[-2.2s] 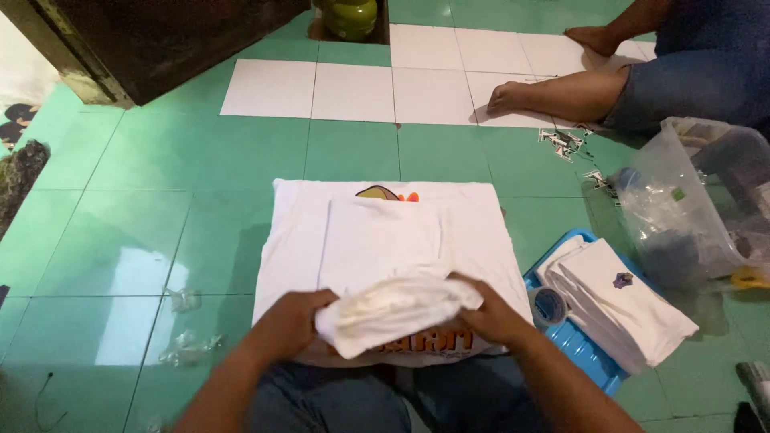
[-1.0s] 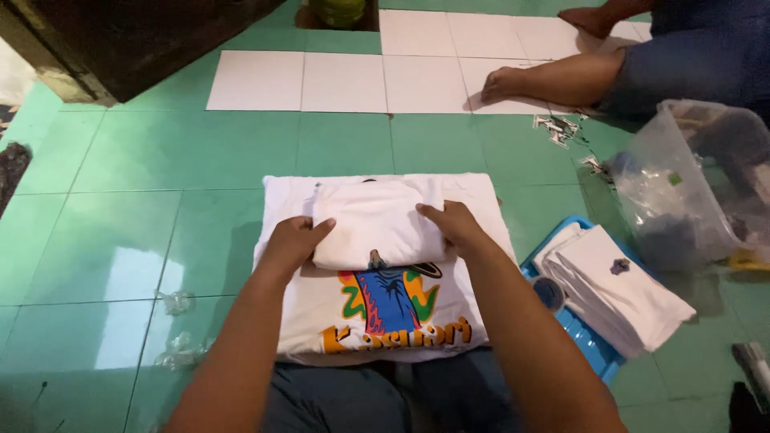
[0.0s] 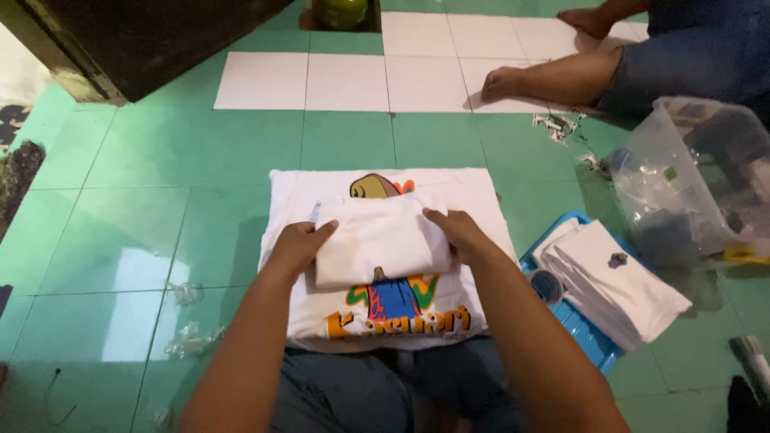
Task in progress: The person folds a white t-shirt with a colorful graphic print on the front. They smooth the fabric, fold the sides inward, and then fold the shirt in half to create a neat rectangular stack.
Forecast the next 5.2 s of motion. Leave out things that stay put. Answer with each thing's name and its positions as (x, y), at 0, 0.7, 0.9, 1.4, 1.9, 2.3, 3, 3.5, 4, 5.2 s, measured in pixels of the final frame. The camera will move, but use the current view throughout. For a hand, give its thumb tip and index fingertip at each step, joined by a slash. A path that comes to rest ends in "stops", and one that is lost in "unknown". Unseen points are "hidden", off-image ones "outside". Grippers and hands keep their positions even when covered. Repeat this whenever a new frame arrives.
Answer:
folded white t-shirt with small logo: (381, 241) (383, 259) (380, 246) (376, 220) (377, 211) (379, 231) (378, 231) (381, 233) (380, 238) (372, 236)
left hand: (328, 224)/(318, 232) (332, 271)/(324, 269) (327, 239)/(320, 241) (324, 198)/(320, 200) (319, 188)/(318, 194) (321, 218)/(318, 219) (326, 227)/(307, 224) (317, 266)/(310, 254) (334, 236)/(331, 221) (341, 222)/(316, 205)
right hand: (427, 213)/(432, 221) (430, 252)/(432, 251) (431, 228)/(435, 227) (423, 187)/(426, 185) (425, 179)/(426, 178) (427, 208)/(431, 206) (434, 196)/(444, 199) (443, 244)/(449, 223) (431, 226)/(433, 205) (393, 223)/(416, 200)

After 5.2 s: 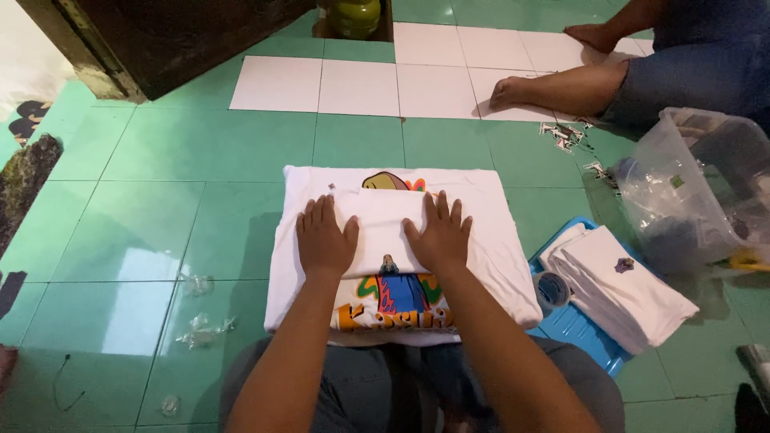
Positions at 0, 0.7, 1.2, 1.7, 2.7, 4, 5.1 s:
folded white t-shirt with small logo: (384, 232) (383, 234) (382, 237) (384, 238) (390, 236) (391, 282) (394, 288)
left hand: (355, 218)/(330, 201) (352, 220)/(330, 206) (352, 224)/(330, 208) (351, 226)/(330, 209) (347, 230)/(330, 217) (335, 297)/(327, 299) (373, 270)/(377, 247)
right hand: (406, 219)/(428, 198) (407, 223)/(427, 201) (407, 225)/(428, 204) (407, 224)/(427, 202) (427, 244)/(438, 245) (435, 285)/(448, 285) (419, 275)/(417, 243)

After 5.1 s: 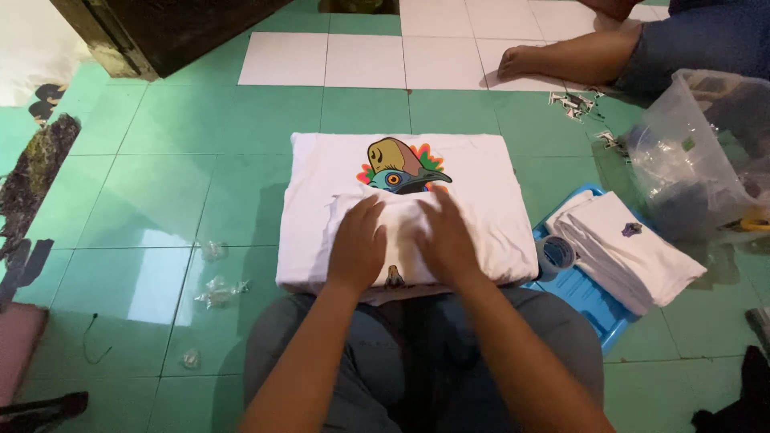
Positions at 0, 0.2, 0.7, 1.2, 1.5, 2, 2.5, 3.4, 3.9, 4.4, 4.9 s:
folded white t-shirt with small logo: (398, 241) (397, 237) (403, 237) (401, 237) (401, 238) (439, 222) (651, 169) (637, 228) stops
left hand: (379, 225)/(382, 203) (399, 227)/(388, 201) (393, 224)/(375, 198) (391, 224)/(375, 198) (390, 224)/(375, 199) (362, 217)/(348, 183) (389, 228)/(373, 195) (393, 234)/(379, 211) (325, 217)/(301, 194) (278, 206)/(277, 213) (268, 209)/(272, 219)
right hand: (423, 231)/(421, 199) (398, 236)/(403, 204) (443, 241)/(467, 232) (436, 236)/(443, 230) (424, 238)/(440, 240) (480, 207)/(466, 221) (635, 198)/(681, 190) (546, 212)/(562, 197) (492, 212)/(511, 191) (525, 211)/(529, 215) (534, 208)/(532, 217)

